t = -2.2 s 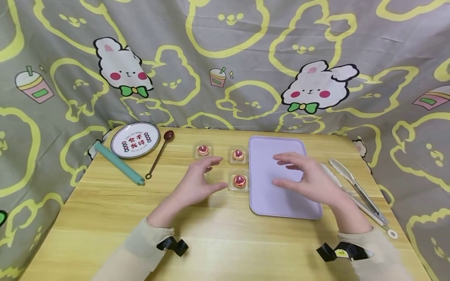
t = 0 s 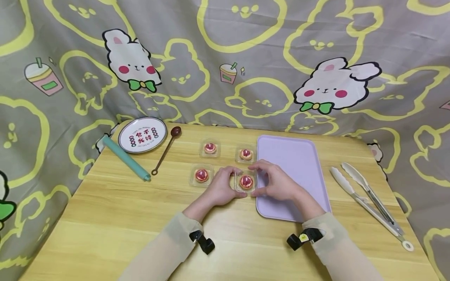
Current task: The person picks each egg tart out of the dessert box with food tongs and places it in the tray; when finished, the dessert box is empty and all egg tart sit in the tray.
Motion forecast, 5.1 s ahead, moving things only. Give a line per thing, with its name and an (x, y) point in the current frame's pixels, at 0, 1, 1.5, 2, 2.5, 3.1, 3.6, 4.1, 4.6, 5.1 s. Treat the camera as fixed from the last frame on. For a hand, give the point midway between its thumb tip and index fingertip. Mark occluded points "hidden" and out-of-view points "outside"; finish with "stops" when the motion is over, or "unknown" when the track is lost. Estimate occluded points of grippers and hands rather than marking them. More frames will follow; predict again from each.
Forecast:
clear plastic dome lid: (245, 181) (246, 182) (246, 181) (246, 180) (248, 174) (250, 175) (249, 172) (246, 177) (246, 185) (246, 197)
left hand: (244, 186) (245, 186) (244, 184) (243, 182) (243, 178) (247, 176) (243, 171) (240, 181) (243, 184) (239, 197)
right hand: (250, 182) (251, 182) (251, 182) (254, 180) (257, 179) (256, 179) (260, 174) (257, 180) (255, 183) (253, 198)

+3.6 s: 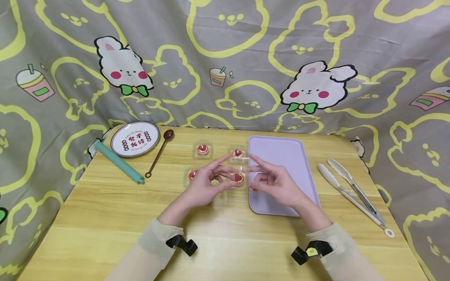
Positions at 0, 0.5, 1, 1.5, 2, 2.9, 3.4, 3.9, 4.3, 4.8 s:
clear plastic dome lid: (240, 169) (237, 174) (238, 181) (238, 193) (237, 203) stops
left hand: (234, 169) (232, 179) (235, 181) (231, 194) (230, 205) (229, 200) (213, 188) (190, 174) stops
right hand: (250, 171) (248, 177) (246, 180) (244, 195) (243, 206) (245, 202) (248, 192) (233, 179) (211, 175) (198, 175)

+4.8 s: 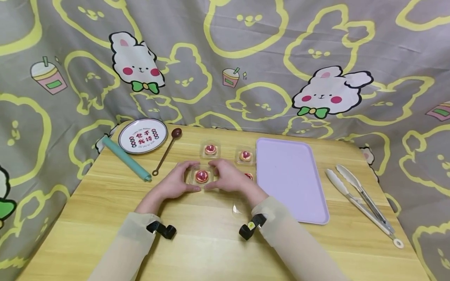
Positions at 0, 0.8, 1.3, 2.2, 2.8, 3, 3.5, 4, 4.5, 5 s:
clear plastic dome lid: (202, 176) (202, 176) (202, 176) (219, 170) (231, 175) (234, 175) (237, 178) (236, 181) (234, 185) (230, 190)
left hand: (200, 176) (201, 181) (200, 180) (198, 177) (225, 177) (228, 177) (231, 182) (228, 180) (231, 185) (223, 191)
right hand: (206, 176) (206, 180) (206, 178) (224, 173) (235, 177) (240, 177) (246, 182) (247, 182) (244, 186) (238, 192)

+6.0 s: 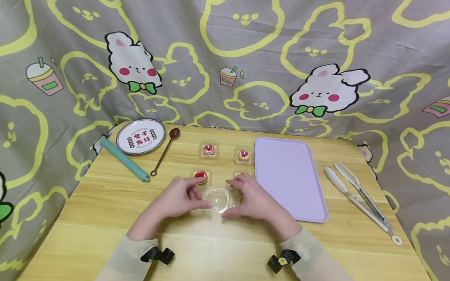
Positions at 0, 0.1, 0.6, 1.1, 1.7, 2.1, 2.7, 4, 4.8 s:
left hand: (210, 192) (210, 185) (233, 155) (236, 151) (241, 157) (241, 158) (242, 158) (236, 146) (240, 157)
right hand: (225, 200) (228, 193) (250, 155) (249, 152) (249, 155) (250, 154) (250, 157) (254, 152) (254, 160)

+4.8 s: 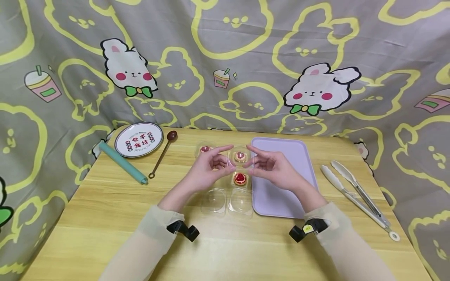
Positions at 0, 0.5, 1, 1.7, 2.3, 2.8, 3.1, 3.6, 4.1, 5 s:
clear plastic dome lid: (240, 156) (238, 163) (237, 169) (236, 174) (205, 181) (186, 196) (188, 200) (192, 203) stops
left hand: (234, 157) (231, 166) (231, 169) (230, 174) (198, 181) (178, 196) (179, 200) (183, 202) (178, 188) (197, 149)
right hand: (249, 159) (246, 165) (246, 170) (243, 175) (212, 183) (189, 200) (191, 204) (195, 206) (199, 196) (211, 150)

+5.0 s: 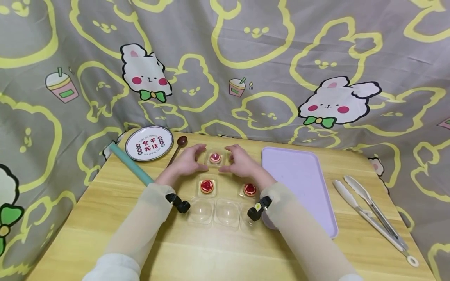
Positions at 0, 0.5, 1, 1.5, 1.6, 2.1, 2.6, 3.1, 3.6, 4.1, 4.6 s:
clear plastic dome lid: (214, 158) (214, 159) (215, 159) (215, 159) (214, 159) (215, 156) (227, 156) (235, 162) (244, 175) (247, 178) (246, 185)
left hand: (207, 156) (212, 160) (213, 162) (213, 163) (213, 163) (212, 162) (209, 159) (218, 161) (236, 175) (241, 175) (239, 182)
right hand: (222, 158) (218, 158) (218, 161) (217, 162) (217, 161) (218, 159) (228, 157) (237, 164) (249, 178) (259, 177) (256, 185)

